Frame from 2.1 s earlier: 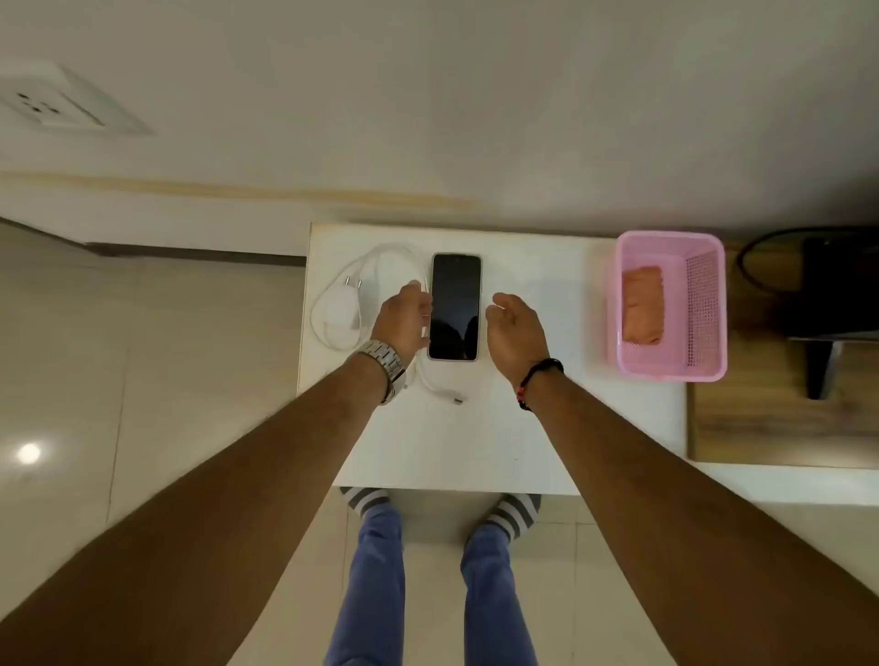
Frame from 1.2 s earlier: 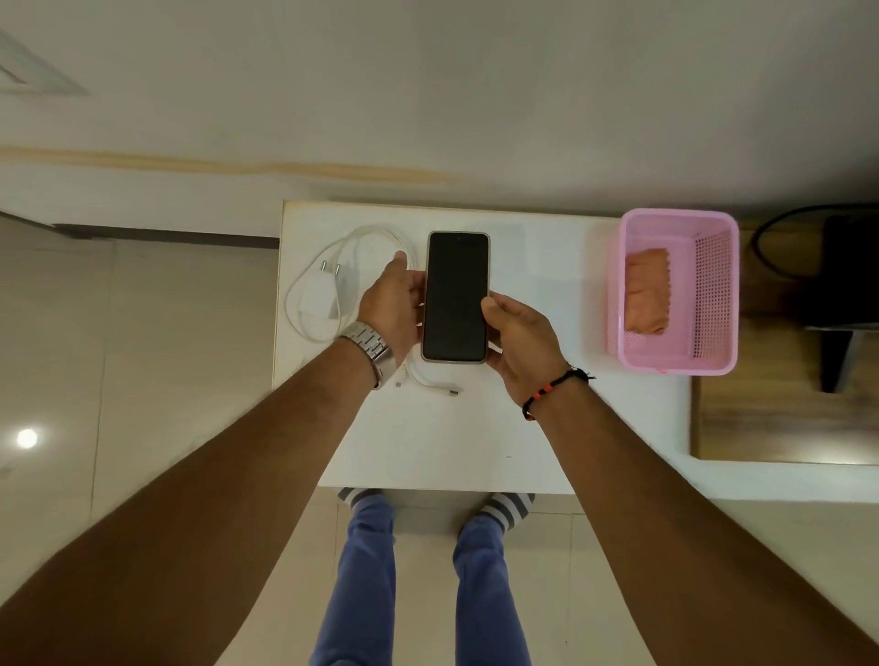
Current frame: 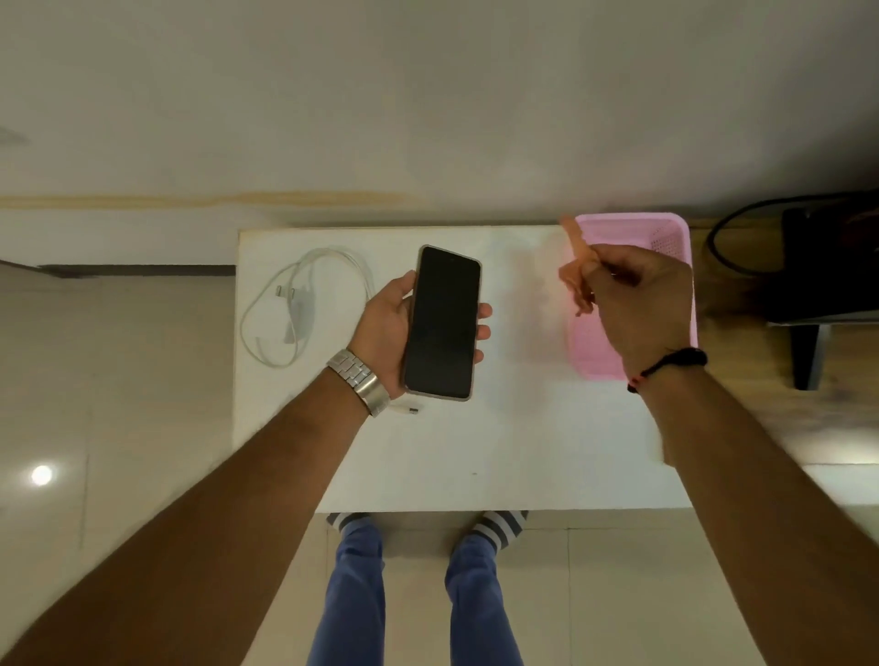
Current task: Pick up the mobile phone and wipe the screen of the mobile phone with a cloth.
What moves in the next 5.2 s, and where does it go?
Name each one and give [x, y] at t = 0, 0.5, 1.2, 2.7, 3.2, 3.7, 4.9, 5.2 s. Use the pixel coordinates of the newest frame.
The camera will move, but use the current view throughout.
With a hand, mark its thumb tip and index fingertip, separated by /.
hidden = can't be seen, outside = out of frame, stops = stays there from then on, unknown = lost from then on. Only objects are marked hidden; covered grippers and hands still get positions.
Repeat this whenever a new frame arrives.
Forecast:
black smartphone: [442, 323] [428, 334] [415, 344] [396, 341] [392, 322] [392, 283] [407, 300] [417, 322]
orange cloth: [578, 268] [421, 279] [391, 260] [360, 293] [359, 240] [403, 336] [416, 230] [424, 235]
left hand: [421, 276]/[472, 291] [414, 267]/[457, 283] [407, 278]/[440, 294] [385, 265]/[421, 289] [390, 251]/[422, 268] [354, 232]/[413, 253] [376, 242]/[435, 257] [384, 259]/[453, 274]
right hand: [588, 257]/[576, 271] [440, 301]/[420, 291] [423, 292]/[405, 294] [385, 310]/[374, 311] [386, 257]/[372, 268] [428, 385]/[417, 351] [451, 251]/[433, 249] [460, 260]/[439, 258]

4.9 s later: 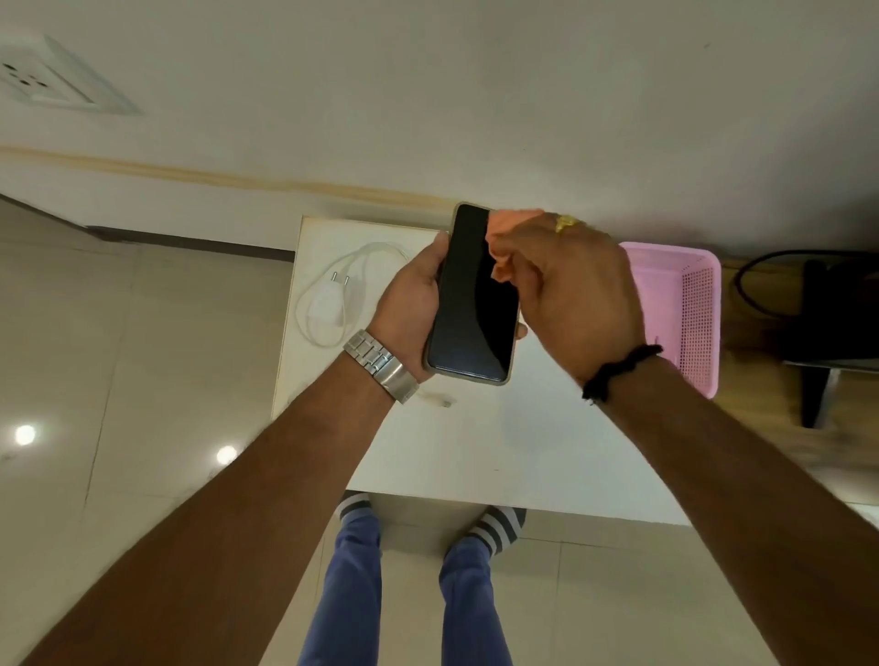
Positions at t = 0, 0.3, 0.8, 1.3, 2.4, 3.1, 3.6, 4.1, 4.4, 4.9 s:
black smartphone: [477, 295] [482, 316] [477, 322] [481, 332] [474, 313] [469, 314] [474, 317] [466, 294] [463, 289] [485, 333]
orange cloth: [505, 233] [511, 238] [485, 223] [504, 242] [442, 302] [470, 315] [522, 248] [477, 348] [467, 340] [476, 252]
left hand: [454, 240]/[506, 260] [460, 256]/[519, 277] [464, 262]/[520, 282] [468, 271]/[517, 294] [450, 263]/[499, 278] [455, 261]/[502, 281] [462, 264]/[502, 279] [443, 252]/[475, 273] [437, 245]/[466, 265] [471, 270]/[511, 286]
right hand: [528, 256]/[508, 252] [534, 265]/[513, 261] [507, 256]/[486, 253] [528, 257]/[503, 260] [459, 323]/[446, 331] [477, 357]/[461, 337] [558, 270]/[527, 266] [499, 402]/[476, 373] [484, 381]/[475, 349] [501, 253]/[474, 254]

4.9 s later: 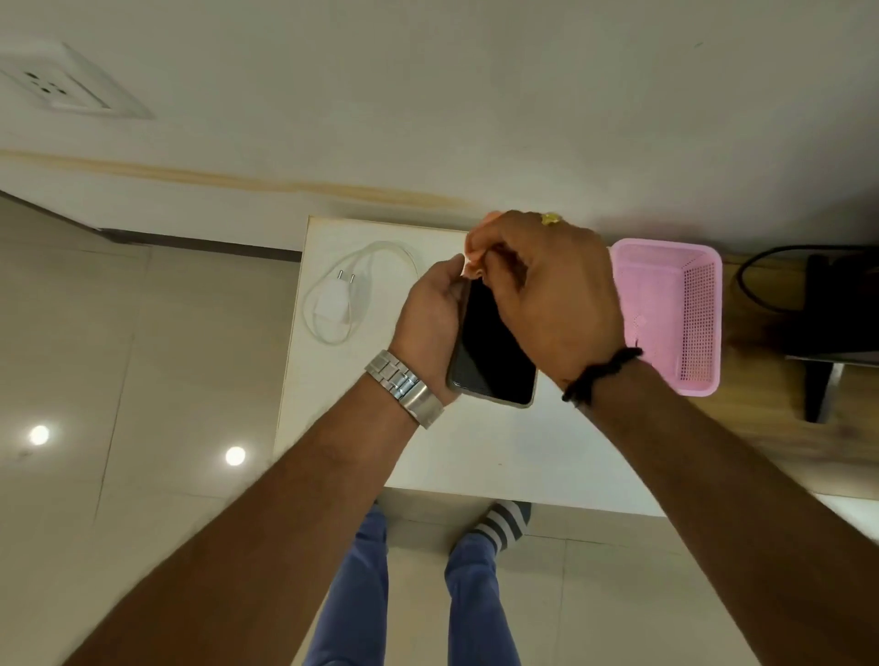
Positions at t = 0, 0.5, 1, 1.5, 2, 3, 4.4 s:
black smartphone: [485, 327] [469, 323] [475, 322] [477, 304] [489, 329] [468, 328] [474, 287]
orange cloth: [475, 247] [458, 249] [475, 272] [515, 246] [483, 220] [462, 271] [485, 338]
left hand: [471, 266]/[510, 281] [452, 253]/[497, 275] [449, 255]/[503, 273] [454, 249]/[504, 267] [477, 262]/[528, 281] [460, 261]/[501, 272] [447, 243]/[485, 266]
right hand: [500, 248]/[474, 249] [476, 265]/[454, 266] [486, 297]/[476, 300] [537, 267]/[519, 268] [505, 244]/[485, 245] [475, 284]/[465, 297] [499, 388]/[491, 354]

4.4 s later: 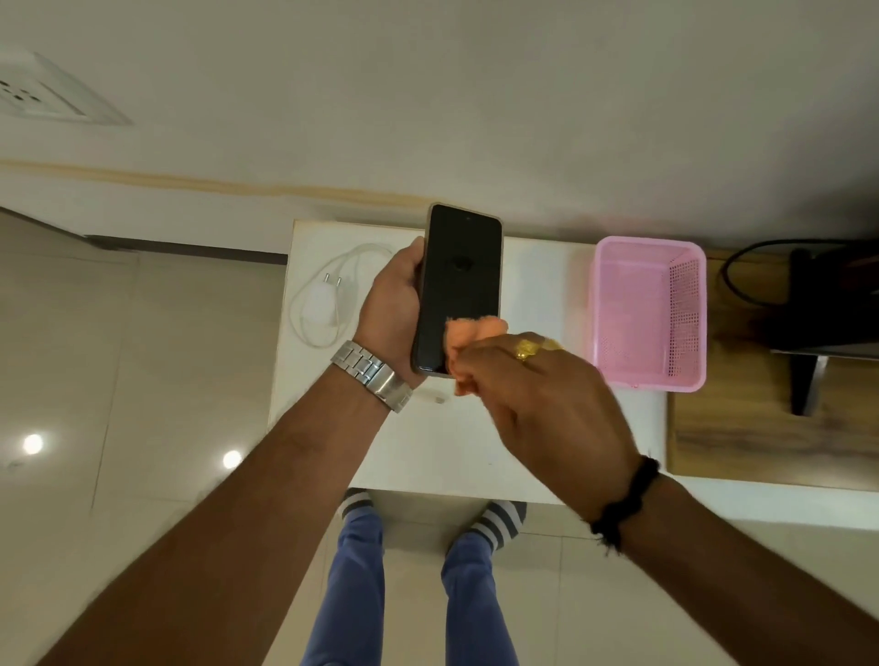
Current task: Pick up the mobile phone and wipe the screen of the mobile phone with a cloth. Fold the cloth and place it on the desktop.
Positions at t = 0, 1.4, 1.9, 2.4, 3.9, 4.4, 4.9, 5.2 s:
black smartphone: [459, 290] [461, 308] [485, 323] [478, 292] [477, 302] [475, 300] [469, 312] [472, 312]
orange cloth: [468, 341] [475, 299] [487, 260] [455, 328] [489, 251] [482, 332] [487, 371] [507, 361]
left hand: [430, 246]/[470, 268] [442, 262]/[492, 279] [468, 272]/[512, 287] [453, 256]/[488, 275] [446, 252]/[496, 266] [448, 257]/[471, 286] [441, 274]/[453, 300] [451, 277]/[449, 305]
right hand: [484, 390]/[474, 356] [485, 332]/[480, 332] [510, 279]/[492, 281] [456, 336]/[454, 339] [506, 261]/[492, 263] [480, 363]/[481, 345] [492, 354]/[487, 354] [521, 351]/[516, 343]

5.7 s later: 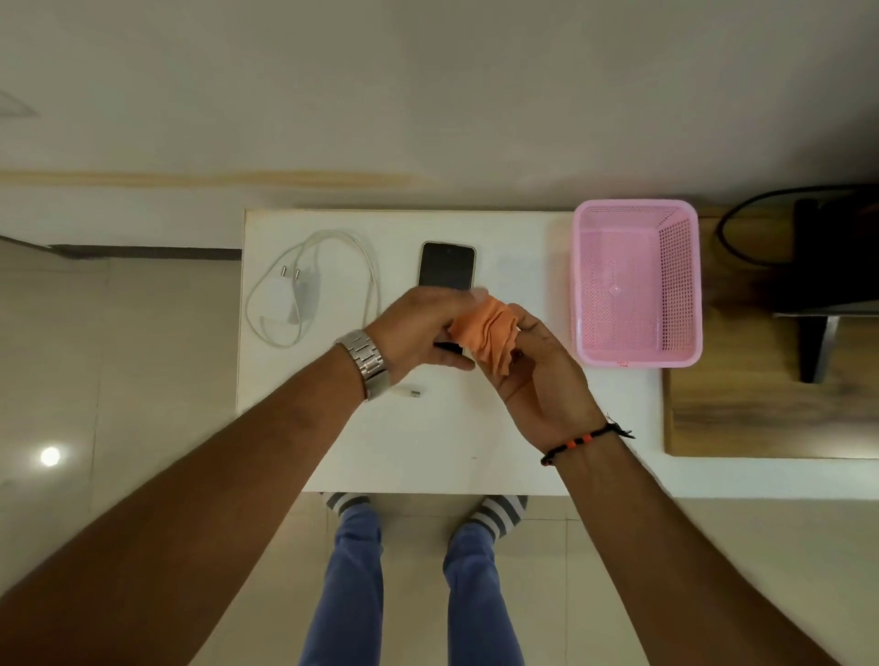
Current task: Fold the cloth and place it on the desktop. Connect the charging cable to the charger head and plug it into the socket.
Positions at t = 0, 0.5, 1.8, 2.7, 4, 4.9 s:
orange cloth: [488, 331] [487, 322] [500, 299] stops
white charger head: [279, 297] [279, 297] [279, 297] [285, 286] [265, 271] [173, 259]
left hand: [487, 297]/[489, 315] [485, 286]/[477, 276] [409, 257]/[424, 255] [293, 301]/[267, 287] [281, 283]/[258, 263] [158, 253]/[173, 255]
right hand: [507, 337]/[490, 321] [513, 341]/[508, 337] [452, 308]/[447, 311] [298, 312]/[296, 304] [300, 297]/[287, 300] [182, 258]/[190, 247]

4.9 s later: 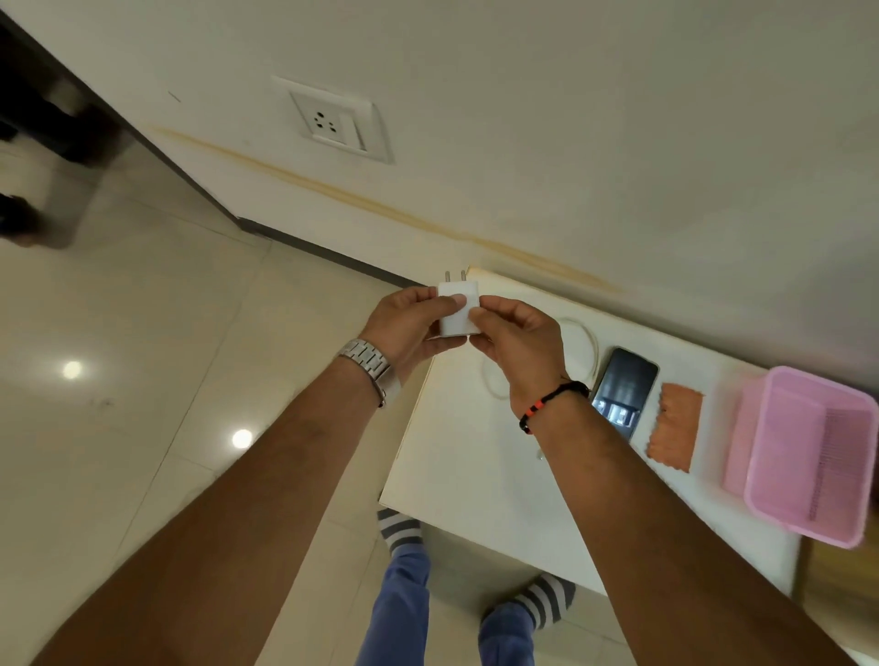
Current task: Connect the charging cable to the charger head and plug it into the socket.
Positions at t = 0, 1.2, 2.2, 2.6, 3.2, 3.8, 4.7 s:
white charger head: [459, 308] [475, 307] [478, 235] [451, 231] [342, 200] [309, 158] [315, 146]
white charging cable: [578, 327] [551, 316] [472, 383] [452, 378] [407, 367] [324, 351] [299, 254]
left hand: [459, 302]/[454, 302] [479, 298]/[478, 294] [479, 220]/[479, 233] [457, 223]/[445, 224] [330, 216]/[332, 213] [298, 168]/[302, 171] [283, 178]/[331, 227]
right hand: [478, 314]/[480, 305] [541, 403]/[546, 401] [513, 275]/[494, 312] [475, 271]/[457, 299] [357, 220]/[354, 219] [318, 178]/[318, 175] [336, 197]/[326, 209]

